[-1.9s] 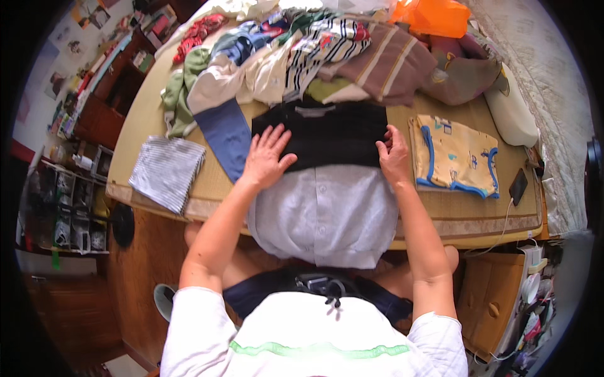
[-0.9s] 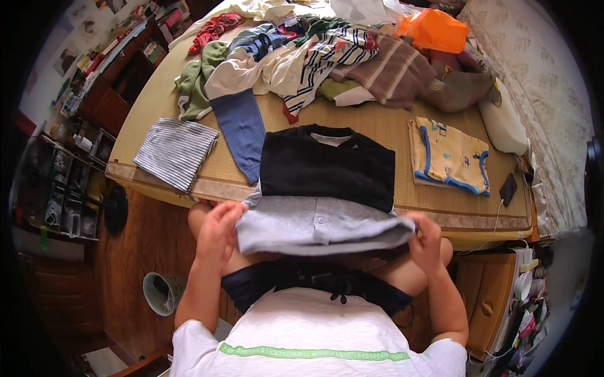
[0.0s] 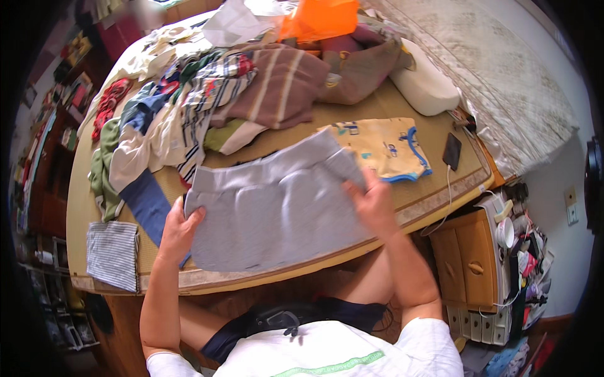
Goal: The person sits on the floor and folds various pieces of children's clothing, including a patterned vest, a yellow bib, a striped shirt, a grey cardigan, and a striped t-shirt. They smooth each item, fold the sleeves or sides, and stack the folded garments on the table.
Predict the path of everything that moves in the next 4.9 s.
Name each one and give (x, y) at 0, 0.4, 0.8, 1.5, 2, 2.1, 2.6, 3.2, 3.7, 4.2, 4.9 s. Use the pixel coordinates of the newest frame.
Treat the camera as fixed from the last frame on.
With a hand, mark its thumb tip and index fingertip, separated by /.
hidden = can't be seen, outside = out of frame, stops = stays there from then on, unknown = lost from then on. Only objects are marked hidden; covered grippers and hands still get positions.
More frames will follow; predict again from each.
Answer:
grey and black cardigan: (276, 207) (381, 148) (369, 154) (377, 151) stops
cream sweatshirt with blue sleeves: (134, 170) (134, 170) (134, 170) (194, 193) (236, 220) (233, 228) (235, 245) (240, 232) (245, 237) (246, 239) (247, 218)
left hand: (202, 209)/(201, 199) (331, 142)/(318, 137) (289, 191)/(275, 169) (265, 298)/(268, 301) (185, 249)/(179, 241) (160, 250)/(149, 242) (139, 170)/(132, 164) (208, 205)/(206, 200) (223, 199)/(223, 187) (221, 223)/(222, 214) (196, 209)/(191, 192)
right hand: (342, 184)/(354, 173) (428, 124)/(438, 119) (386, 141)/(394, 128) (262, 269)/(257, 255) (397, 240)/(378, 228) (430, 209)/(407, 206) (446, 150)/(413, 143) (250, 189)/(248, 185) (250, 193)/(241, 187) (260, 205)/(256, 199) (303, 177)/(297, 170)

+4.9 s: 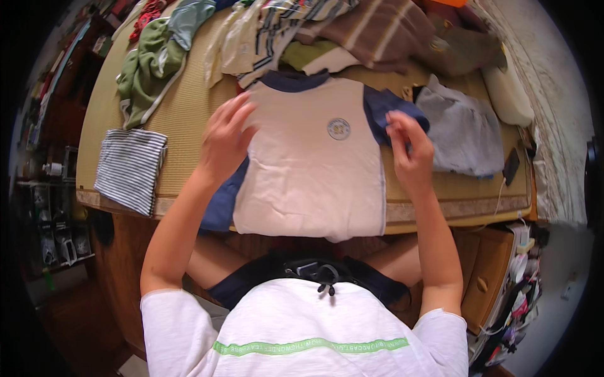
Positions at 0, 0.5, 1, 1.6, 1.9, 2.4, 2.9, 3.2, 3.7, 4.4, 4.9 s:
cream sweatshirt with blue sleeves: (313, 156) (301, 157) (304, 158) (302, 169) (303, 170) (300, 166) (301, 159) (297, 145) (285, 154) (303, 165) (296, 163)
left hand: (251, 129)/(252, 107) (210, 132)/(204, 114) (248, 232)/(241, 225) (254, 262)/(244, 244) (258, 270)/(249, 243) (285, 249)/(263, 215) (258, 237)/(251, 221) (231, 225)/(233, 216) (239, 225)/(242, 217) (212, 234)/(219, 230) (238, 269)/(234, 268)
right hand: (393, 132)/(392, 122) (380, 221)/(385, 220) (374, 232)/(374, 224) (367, 237)/(372, 229) (345, 246)/(354, 235) (285, 246)/(281, 243) (281, 206)/(284, 207) (261, 211)/(264, 198) (292, 181)/(280, 177) (408, 193)/(401, 190) (374, 209)/(376, 200)

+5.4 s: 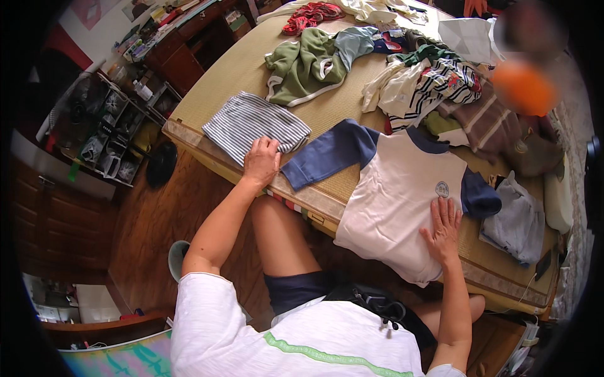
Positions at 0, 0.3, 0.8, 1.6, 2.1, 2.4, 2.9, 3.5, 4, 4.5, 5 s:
cream sweatshirt with blue sleeves: (404, 203) (404, 203) (404, 203) (404, 203) (404, 203) (404, 203) (404, 203) (404, 203) (443, 246) (454, 258) hidden
thin-striped long-sleeve shirt: (255, 126) (249, 97) (422, 225) (432, 235) (509, 258) hidden (429, 199) (420, 186) (412, 198) (432, 228) (554, 306)
left hand: (281, 155)/(275, 146) (242, 89)/(245, 94) (382, 274)/(384, 266) (427, 191)/(421, 188) (453, 127)/(452, 111) (433, 56)/(428, 18) (403, 119)/(398, 116) (399, 135)/(395, 131) (390, 147)/(389, 138) (398, 148)/(397, 141) (447, 49)/outside
right hand: (422, 230)/(435, 202) (417, 207)/(421, 193) (433, 228)/(426, 214) (446, 244)/(454, 225) (561, 228)/(565, 215) unknown

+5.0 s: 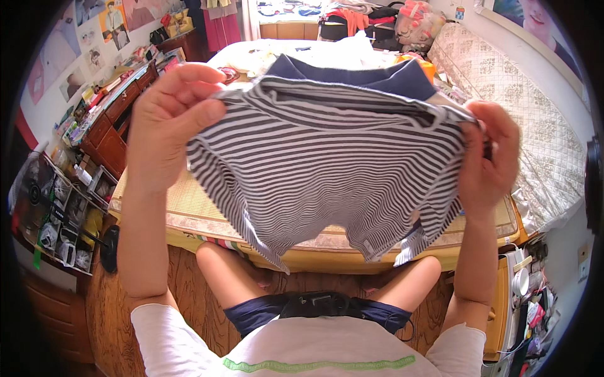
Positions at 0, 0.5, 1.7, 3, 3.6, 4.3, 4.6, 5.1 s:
cream sweatshirt with blue sleeves: (349, 77) (328, 208) (328, 247) (328, 277) (256, 177) stops
thin-striped long-sleeve shirt: (326, 170) (326, 180) (338, 180) (323, 219) (318, 214) (331, 214) (324, 215) (319, 215)
left hand: (219, 107)/(218, 76) (287, 109)/(286, 95) (260, 252)/(260, 260) (273, 286)/(271, 284) (182, 210)/(186, 214) (339, 217)/(344, 213) (296, 184)/(302, 168) (261, 181)/(261, 176)
right hand: (467, 120)/(480, 103) (377, 105)/(371, 94) (426, 317)/(407, 314) (386, 281)/(383, 278) (310, 219)/(312, 196) (379, 189)/(361, 185) (385, 170)/(356, 174) (361, 181)/(357, 176)

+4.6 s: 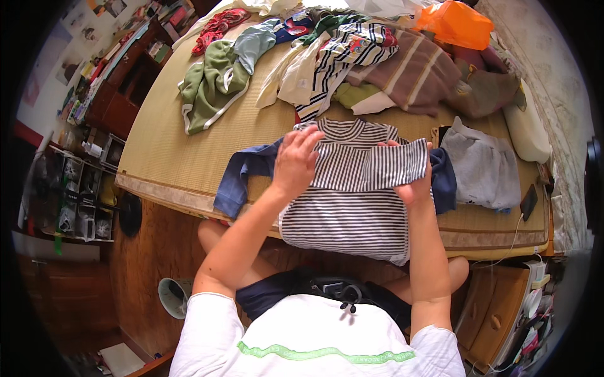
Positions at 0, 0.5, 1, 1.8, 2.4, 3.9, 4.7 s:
thin-striped long-sleeve shirt: (347, 190) (341, 189) (345, 188) (346, 191) (343, 191) (350, 166) (346, 214)
left hand: (313, 152)/(321, 133) (271, 143)/(271, 137) (304, 180)/(310, 164) (289, 137)/(324, 149) (310, 164)/(321, 149) (289, 90)/(282, 90) (270, 234)/(277, 226)
right hand: (429, 142)/(392, 143) (397, 151)/(393, 143) (436, 189)/(445, 183) (390, 158)/(382, 162) (403, 179)/(404, 165) (408, 103)/(410, 95) (419, 243)/(408, 238)

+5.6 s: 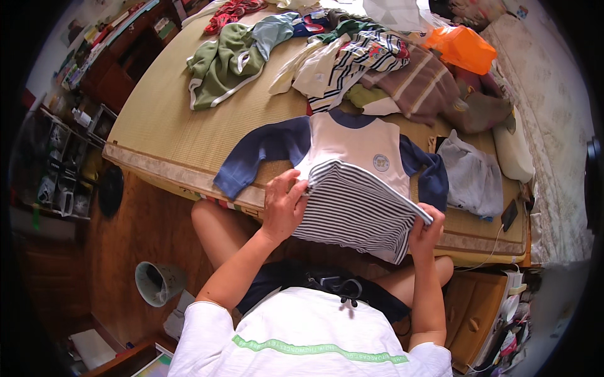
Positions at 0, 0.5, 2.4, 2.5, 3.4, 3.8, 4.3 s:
cream sweatshirt with blue sleeves: (353, 146) (353, 146) (359, 183) (348, 183) (348, 181) (344, 181) (350, 182)
thin-striped long-sleeve shirt: (357, 209) (298, 181) (190, 117) stops
left hand: (303, 197)/(305, 183) (213, 160)/(207, 147) (290, 213)/(290, 217) (292, 203)/(293, 209) (318, 130)/(325, 132) (245, 156)/(240, 149) (178, 141)/(176, 146)
right hand: (418, 212)/(425, 211) (370, 150)/(377, 140) (460, 195)/(458, 198) (476, 191)/(472, 192) (365, 189)/(378, 178) (377, 184)/(386, 165) (383, 189)/(398, 164)

